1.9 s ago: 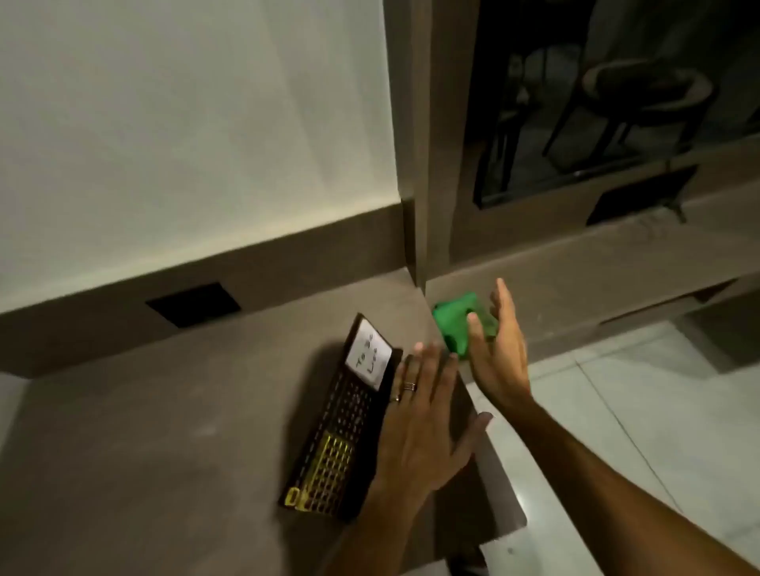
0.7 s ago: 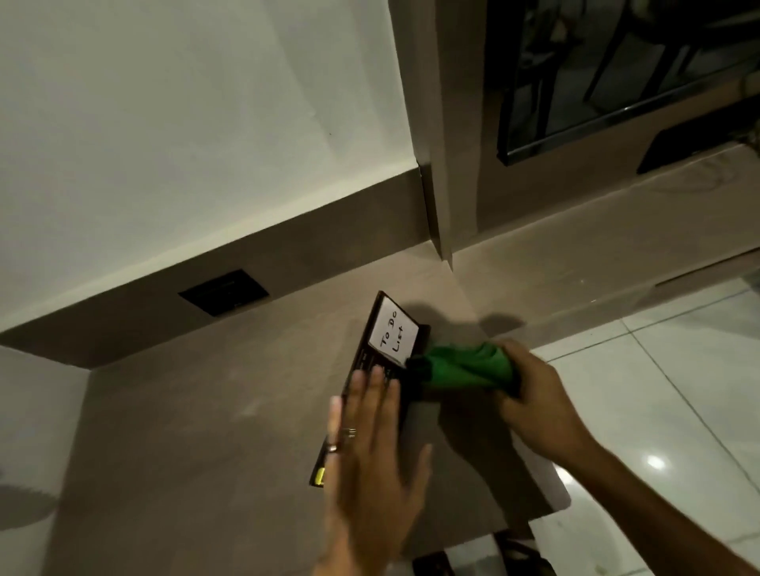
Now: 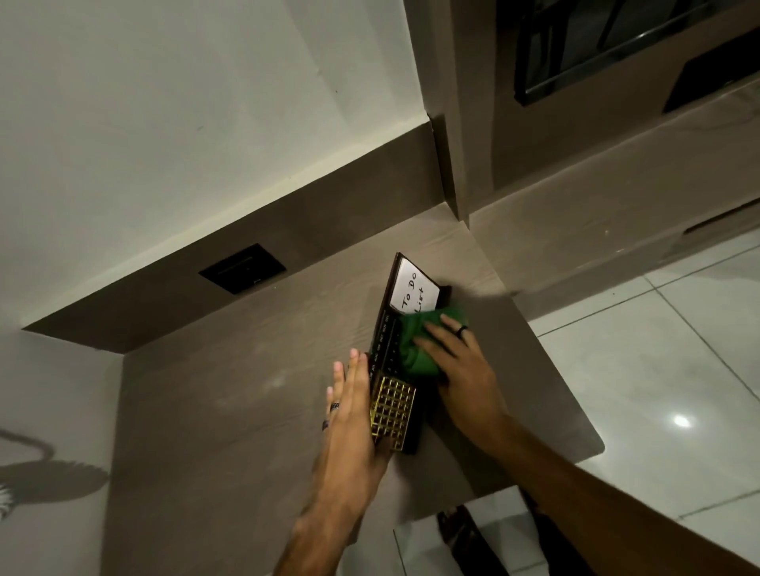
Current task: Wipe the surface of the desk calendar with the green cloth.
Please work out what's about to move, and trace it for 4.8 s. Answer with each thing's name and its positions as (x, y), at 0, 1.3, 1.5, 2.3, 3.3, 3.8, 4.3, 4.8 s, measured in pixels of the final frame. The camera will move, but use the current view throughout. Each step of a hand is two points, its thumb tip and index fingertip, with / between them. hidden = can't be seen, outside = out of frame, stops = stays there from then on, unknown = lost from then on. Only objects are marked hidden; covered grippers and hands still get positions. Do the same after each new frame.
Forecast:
green cloth: (430, 342) (440, 338) (436, 363) (433, 391) (430, 419) (452, 340) (413, 420) (384, 362)
dark desk calendar with to-do note: (398, 354) (389, 351) (389, 352) (384, 351) (386, 355) (385, 363) (387, 366) (388, 373)
left hand: (388, 431)/(355, 348) (387, 428)/(356, 350) (390, 429)/(356, 352) (392, 425)/(357, 348) (392, 424)/(358, 349) (395, 432)/(359, 351) (389, 446)/(343, 384) (385, 444)/(357, 389)
right hand: (446, 378)/(418, 339) (453, 384)/(423, 337) (445, 384)/(417, 352) (455, 419)/(429, 401) (444, 480)/(420, 452) (470, 383)/(440, 342) (434, 459)/(397, 411) (413, 386)/(373, 347)

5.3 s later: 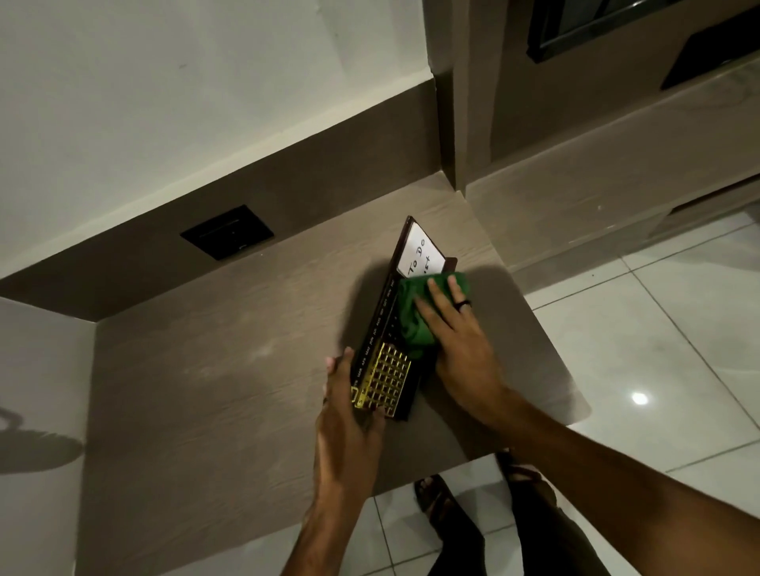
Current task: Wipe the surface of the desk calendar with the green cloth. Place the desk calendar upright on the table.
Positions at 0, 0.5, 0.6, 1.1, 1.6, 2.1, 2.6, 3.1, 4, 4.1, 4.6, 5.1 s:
green cloth: (429, 310) (409, 309) (394, 312) (441, 291) (461, 237) (462, 286) (477, 250) (438, 303) (427, 319) (411, 378) (432, 458) (564, 259)
dark desk calendar with to-do note: (397, 321) (395, 322) (396, 322) (398, 320) (405, 320) (403, 320) (406, 319) (403, 319) (399, 314) (402, 315) (413, 316) (414, 307)
left hand: (380, 409)/(347, 351) (381, 408)/(346, 347) (381, 407)/(345, 346) (383, 406)/(343, 344) (382, 405)/(347, 344) (384, 401)/(340, 341) (385, 399)/(340, 341) (387, 399)/(350, 336) (387, 393)/(345, 333) (385, 395)/(342, 336) (390, 393)/(339, 334) (475, 357)/(421, 291)
right hand: (441, 352)/(416, 295) (425, 340)/(400, 288) (413, 346)/(380, 299) (447, 334)/(431, 280) (468, 273)/(474, 214) (493, 333)/(486, 266) (495, 298)/(497, 232) (451, 342)/(433, 293) (447, 366)/(433, 304) (431, 435)/(409, 370) (464, 465)/(439, 417) (570, 276)/(561, 261)

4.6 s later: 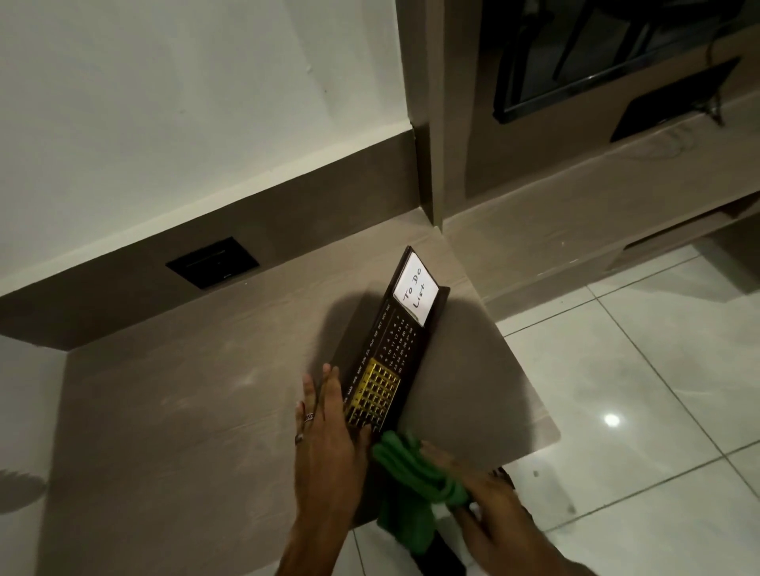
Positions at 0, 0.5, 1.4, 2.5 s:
green cloth: (413, 486) (530, 294) (490, 253) (475, 263)
dark desk calendar with to-do note: (394, 346) (396, 338) (396, 338) (327, 349)
left hand: (372, 422)/(324, 365) (452, 386)/(402, 324) (508, 386)/(476, 332) (306, 408)/(262, 349)
right hand: (444, 492)/(420, 445) (537, 309)/(528, 296) (489, 290)/(489, 248) (404, 341)/(403, 322)

